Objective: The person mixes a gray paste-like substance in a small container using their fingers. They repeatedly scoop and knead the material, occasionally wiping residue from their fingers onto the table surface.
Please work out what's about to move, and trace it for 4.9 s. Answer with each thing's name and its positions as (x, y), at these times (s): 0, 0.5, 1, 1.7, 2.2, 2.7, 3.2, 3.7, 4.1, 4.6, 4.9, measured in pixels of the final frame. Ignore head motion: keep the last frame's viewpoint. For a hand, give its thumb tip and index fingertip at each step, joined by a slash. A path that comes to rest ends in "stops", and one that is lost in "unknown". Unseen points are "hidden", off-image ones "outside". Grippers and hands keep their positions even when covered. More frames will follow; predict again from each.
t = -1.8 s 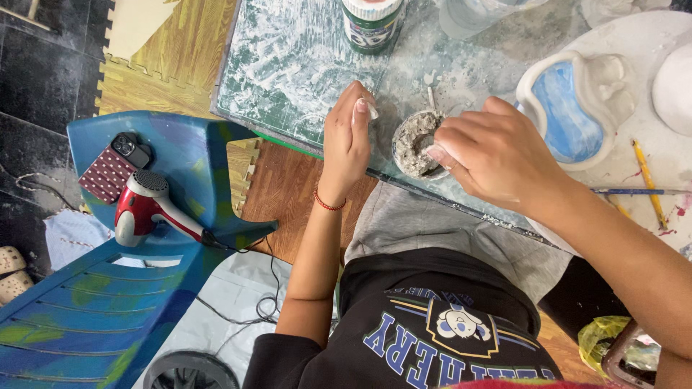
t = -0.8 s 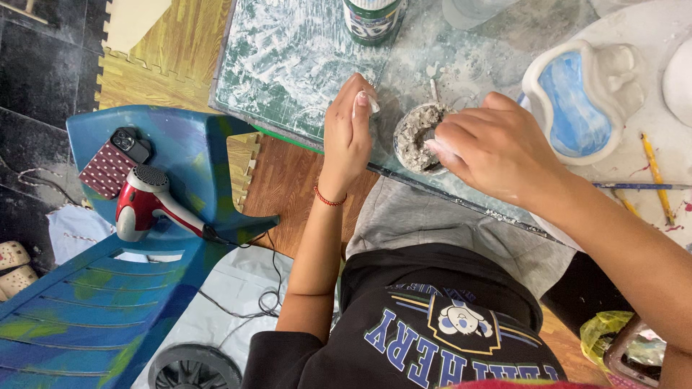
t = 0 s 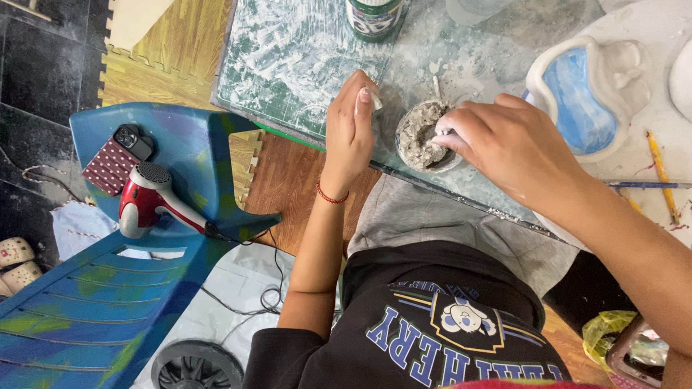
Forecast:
right hand: (438, 149)/(451, 126) (448, 148)/(446, 128) (449, 148)/(446, 134) (441, 147)/(449, 132) (462, 152)/(435, 127) (452, 153)/(437, 134) (444, 152)/(446, 136) (435, 146)/(451, 137) (430, 148)/(452, 139) (423, 145)/(453, 138) (429, 146)/(458, 138)

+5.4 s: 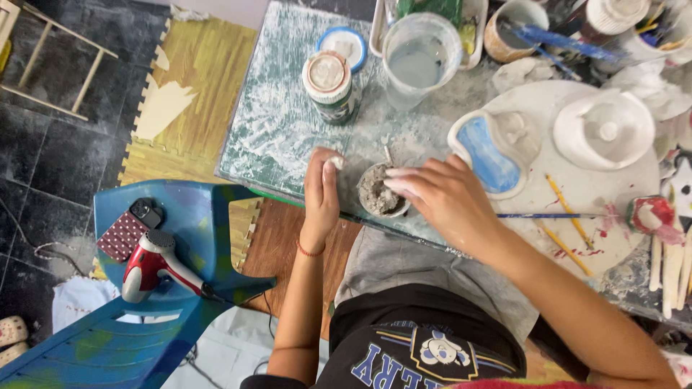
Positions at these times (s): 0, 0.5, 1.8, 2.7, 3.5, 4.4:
small white clay lump: (337, 162) hidden (395, 191) (401, 194) (566, 274) hidden
left hand: (327, 161)/(341, 161) (369, 185)/(374, 186) (395, 201)/(388, 190) (398, 204)/(396, 188) (562, 279)/(572, 270) outside
right hand: (403, 197)/(393, 181) (381, 200)/(386, 189) (411, 206)/(411, 194) (418, 210)/(423, 203) (581, 312)/(592, 307) outside

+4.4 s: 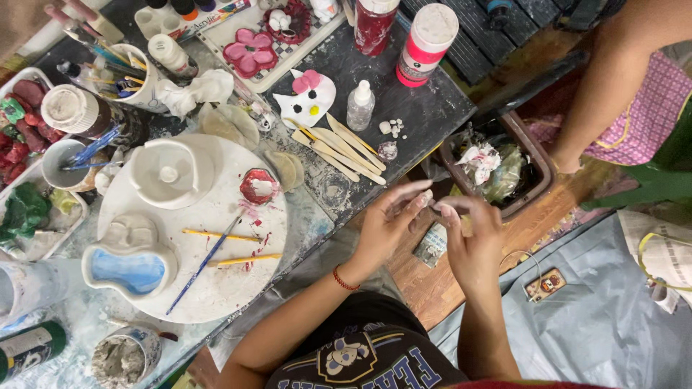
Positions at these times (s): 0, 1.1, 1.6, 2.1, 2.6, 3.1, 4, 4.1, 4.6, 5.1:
left hand: (420, 205)/(426, 187) (147, 307)/(174, 294) outside outside outside/(117, 387) outside (112, 374)/(92, 378) outside outside outside
right hand: (444, 206)/(447, 201) (156, 279)/(189, 280) outside/(106, 378) outside (91, 382)/(132, 367) outside/(100, 383) (111, 378)/(81, 384) (118, 371)/(99, 370) outside (104, 384)/(113, 376)

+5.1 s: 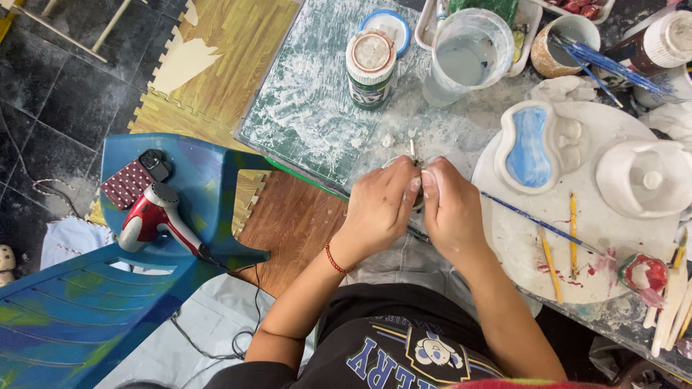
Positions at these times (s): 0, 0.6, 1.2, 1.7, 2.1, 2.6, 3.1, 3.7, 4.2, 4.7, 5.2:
left hand: (417, 181)/(415, 179) (358, 141)/(369, 158) (360, 138)/(371, 152) (364, 137)/(372, 150) (381, 153)/(382, 140) (395, 176)/(389, 172) (433, 194)/(432, 196) (424, 184)/(433, 205) (409, 177)/(403, 176) (413, 173)/(404, 174) (416, 174)/(401, 177)
right hand: (425, 173)/(427, 175) (424, 179)/(432, 170) (421, 179)/(426, 171) (410, 176)/(421, 165) (423, 180)/(424, 165) (429, 188)/(430, 179) (439, 193)/(440, 200) (427, 189)/(435, 183) (427, 189)/(437, 180) (420, 186)/(426, 180) (425, 177)/(433, 180)

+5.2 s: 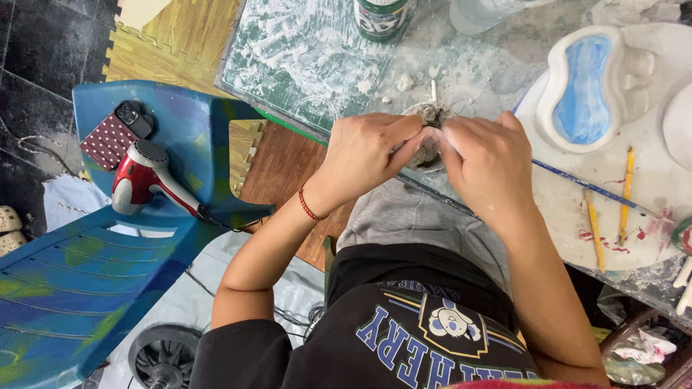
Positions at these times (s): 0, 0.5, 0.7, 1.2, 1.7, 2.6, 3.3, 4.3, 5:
left hand: (427, 134)/(408, 138) (427, 139)/(422, 124) (421, 141)/(424, 132) (418, 140)/(421, 134) (426, 140)/(419, 132) (421, 135)/(436, 123) (426, 140)/(424, 132) (387, 106)/(401, 75) (378, 107)/(378, 95)
right hand: (439, 136)/(448, 139) (445, 144)/(453, 137) (449, 141)/(449, 133) (442, 146)/(454, 149) (449, 139)/(447, 134) (451, 140)/(460, 142) (444, 142)/(464, 147) (440, 127)/(459, 142) (423, 133)/(449, 151)

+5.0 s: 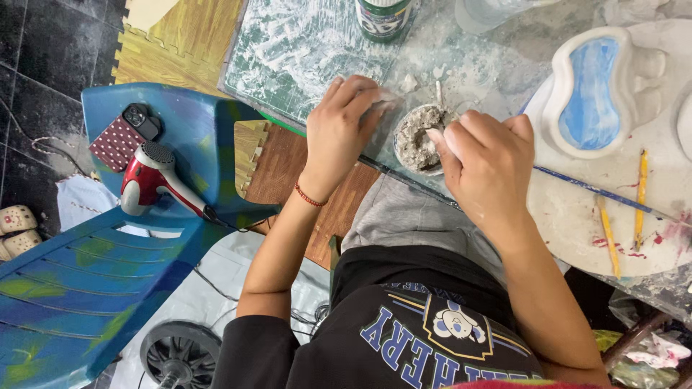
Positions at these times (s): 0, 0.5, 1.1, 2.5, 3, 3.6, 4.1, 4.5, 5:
left hand: (381, 107)/(382, 95) (402, 130)/(411, 112) (440, 158)/(426, 137) (445, 136)/(439, 123) (439, 149)/(432, 124) (440, 150)/(438, 134) (437, 152)/(457, 113) (431, 153)/(451, 125) (421, 145)/(438, 122)
right hand: (427, 133)/(453, 151) (442, 145)/(450, 145) (447, 142)/(448, 152) (456, 139)/(464, 130) (453, 141)/(468, 124) (457, 140)/(472, 127) (452, 144)/(460, 134) (459, 149)/(469, 137) (451, 138)/(464, 125)

